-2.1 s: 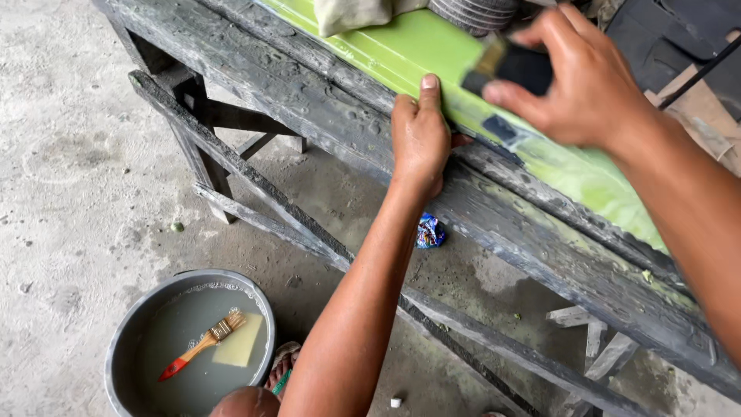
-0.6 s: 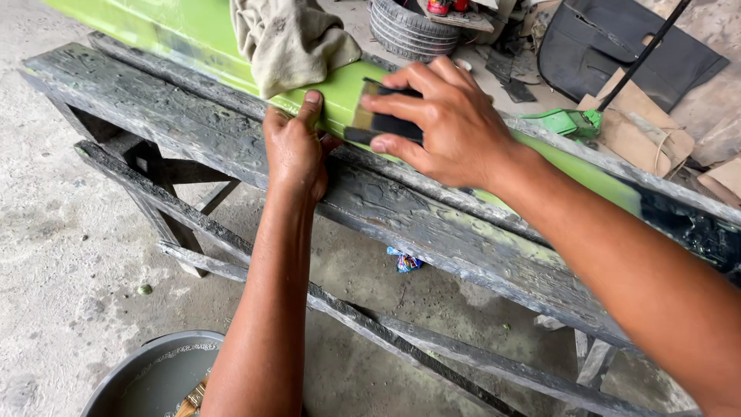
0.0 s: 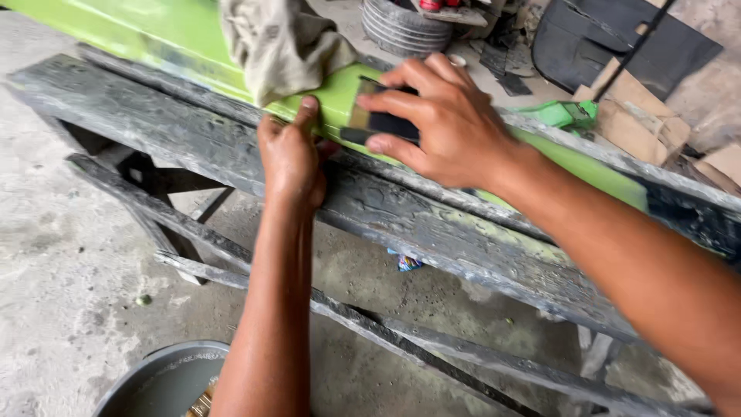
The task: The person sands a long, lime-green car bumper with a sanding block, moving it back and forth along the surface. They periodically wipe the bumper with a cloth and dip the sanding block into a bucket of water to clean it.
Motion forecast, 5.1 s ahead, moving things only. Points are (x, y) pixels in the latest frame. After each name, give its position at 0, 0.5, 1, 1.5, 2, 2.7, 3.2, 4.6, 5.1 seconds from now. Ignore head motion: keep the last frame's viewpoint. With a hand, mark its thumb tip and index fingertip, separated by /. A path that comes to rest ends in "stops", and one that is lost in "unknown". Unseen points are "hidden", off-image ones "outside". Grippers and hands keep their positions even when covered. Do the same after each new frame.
black sanding block: (384, 115) (376, 112) (412, 128) (414, 100) (387, 76) (442, 132) (391, 96) (359, 104) (489, 155)
right hand: (371, 150)/(364, 108) (363, 145)/(362, 106) (397, 161)/(396, 126) (404, 132)/(399, 98) (374, 99)/(372, 65) (434, 169)/(429, 130) (384, 125)/(381, 93) (349, 134)/(353, 100) (483, 194)/(476, 152)

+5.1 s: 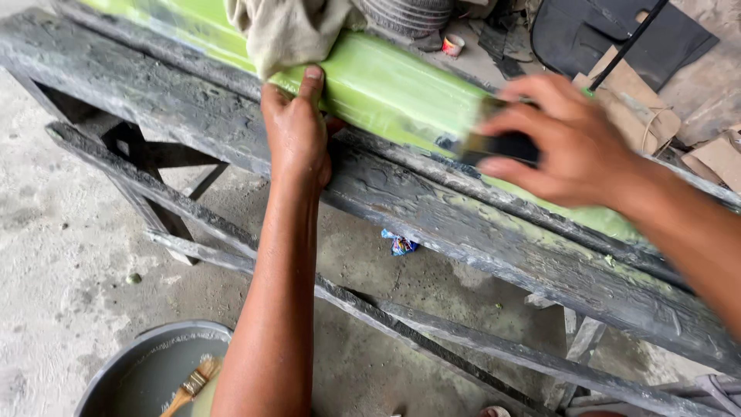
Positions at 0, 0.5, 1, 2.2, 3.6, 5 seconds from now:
black sanding block: (500, 137) (666, 192) (543, 145) (452, 75) (527, 105) (509, 81)
left hand: (315, 72)/(306, 78) (307, 72)/(292, 86) (305, 78)/(297, 79) (318, 76)/(308, 82) stops
right hand: (492, 176)/(487, 132) (655, 230)/(647, 185) (530, 180)/(523, 140) (441, 107)/(438, 74) (515, 132)/(509, 103) (499, 97)/(491, 85)

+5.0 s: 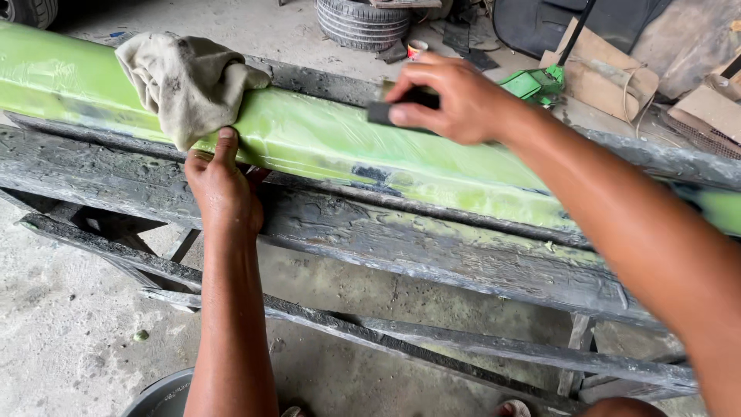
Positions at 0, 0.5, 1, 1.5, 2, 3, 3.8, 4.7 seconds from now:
black sanding block: (405, 104) (356, 94) (335, 100) (401, 166) (336, 128) (295, 121) (319, 91) (320, 86)
left hand: (227, 135)/(225, 140) (227, 134)/(224, 143) (229, 132)/(224, 146) (227, 133)/(228, 146) (230, 132)/(231, 145) (232, 136)/(227, 136) (231, 134)/(228, 157) (233, 136)/(232, 150)
right hand: (397, 121)/(393, 109) (345, 105)/(347, 99) (327, 128)/(323, 101) (395, 204)/(385, 164) (329, 159)/(324, 125) (290, 157)/(285, 114) (312, 122)/(310, 93) (320, 118)/(320, 95)

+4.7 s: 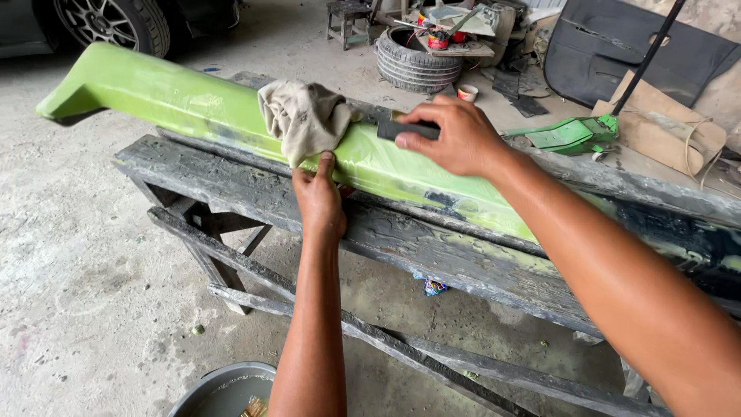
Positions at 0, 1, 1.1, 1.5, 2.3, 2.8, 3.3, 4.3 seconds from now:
black sanding block: (409, 125) (475, 184) (498, 211) (520, 217) (478, 156) (446, 171) (429, 185) (433, 171)
right hand: (406, 150)/(406, 131) (464, 221)/(461, 177) (487, 249)/(483, 208) (502, 253)/(503, 215) (465, 184)/(469, 159) (437, 198)/(435, 170) (416, 219)/(415, 188) (425, 200)/(423, 168)

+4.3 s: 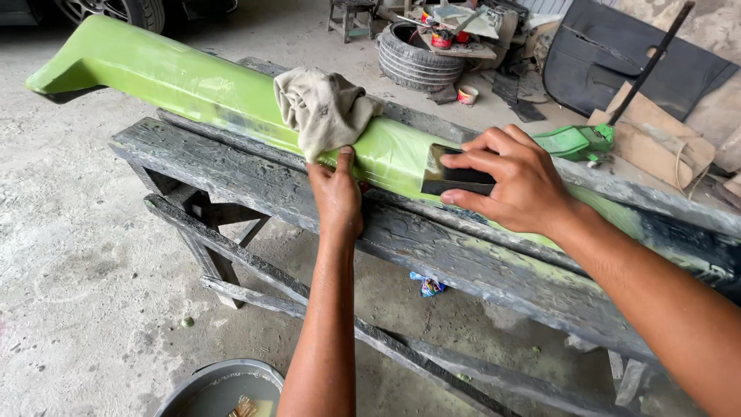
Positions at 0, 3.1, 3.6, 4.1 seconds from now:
black sanding block: (459, 171) hidden hidden (594, 167)
left hand: (346, 153)/(337, 163) (715, 257)/(653, 195) (427, 164)/(363, 144) (368, 167)/(377, 176)

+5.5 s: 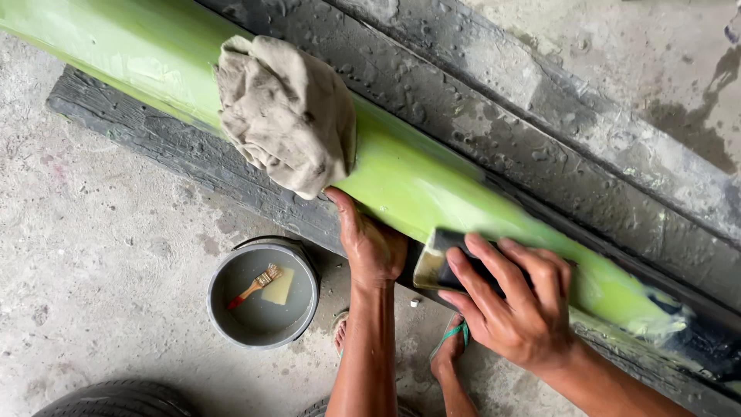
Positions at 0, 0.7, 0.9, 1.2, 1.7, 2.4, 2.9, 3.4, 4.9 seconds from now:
black sanding block: (454, 262) (415, 195) (464, 245) (451, 165) (516, 204) (446, 159) (460, 182) (449, 140) (492, 218)
left hand: (332, 195)/(369, 158) (335, 195)/(368, 158) (335, 196)/(365, 160) (331, 195)/(363, 155) (357, 197)/(374, 175) (359, 197)/(372, 173) (358, 196)/(371, 169) (365, 193)/(378, 170) (362, 192)/(372, 177)
right hand: (434, 289)/(445, 247) (412, 248)/(424, 189) (447, 282)/(460, 232) (447, 193)/(447, 136) (500, 232)/(498, 191) (441, 194)/(436, 154) (450, 205)/(445, 166) (444, 177)/(441, 144) (474, 239)/(475, 202)

